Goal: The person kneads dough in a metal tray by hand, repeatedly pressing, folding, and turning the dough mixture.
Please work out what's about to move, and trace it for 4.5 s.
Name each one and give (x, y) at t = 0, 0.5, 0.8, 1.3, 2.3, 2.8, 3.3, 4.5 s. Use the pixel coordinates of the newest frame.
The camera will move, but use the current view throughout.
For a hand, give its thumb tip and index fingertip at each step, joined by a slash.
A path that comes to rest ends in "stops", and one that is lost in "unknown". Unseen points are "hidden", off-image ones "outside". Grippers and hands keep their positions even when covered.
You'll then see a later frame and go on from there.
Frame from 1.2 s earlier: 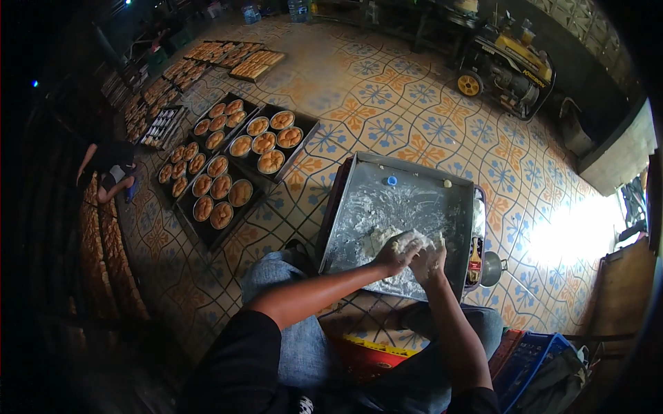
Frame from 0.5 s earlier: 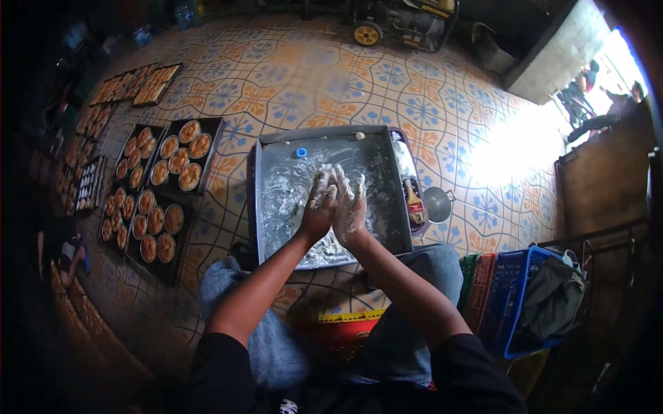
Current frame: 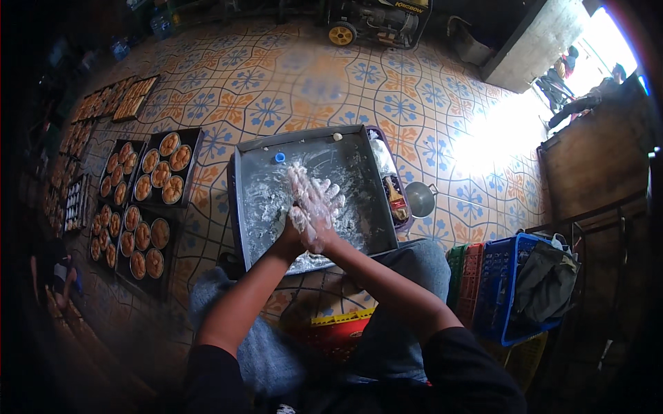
left hand: (309, 200)/(317, 182) (286, 193)/(307, 175) (313, 202)/(325, 185) (307, 205)/(321, 183) (311, 191)/(327, 185) (295, 188)/(304, 197) (281, 181)/(289, 192) (301, 196)/(323, 203)
right hand: (292, 212)/(295, 178) (294, 210)/(301, 169) (281, 221)/(282, 176) (285, 227)/(286, 181) (321, 211)/(323, 199) (331, 192)/(336, 181) (336, 220)/(339, 216) (323, 215)/(327, 202)

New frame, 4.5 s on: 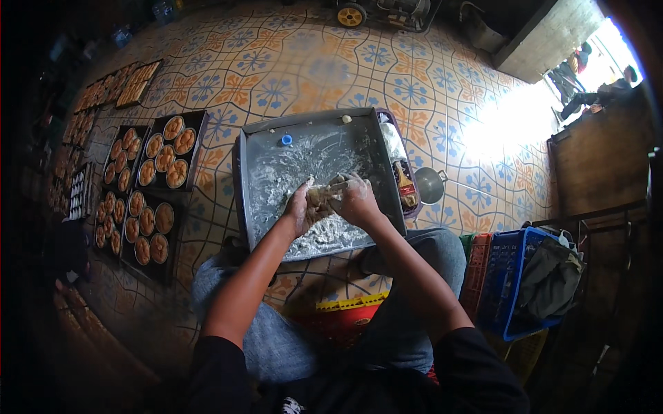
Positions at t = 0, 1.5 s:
left hand: (307, 182)/(330, 190) (296, 179)/(324, 172)
right hand: (329, 202)/(334, 189) (290, 213)/(293, 176)

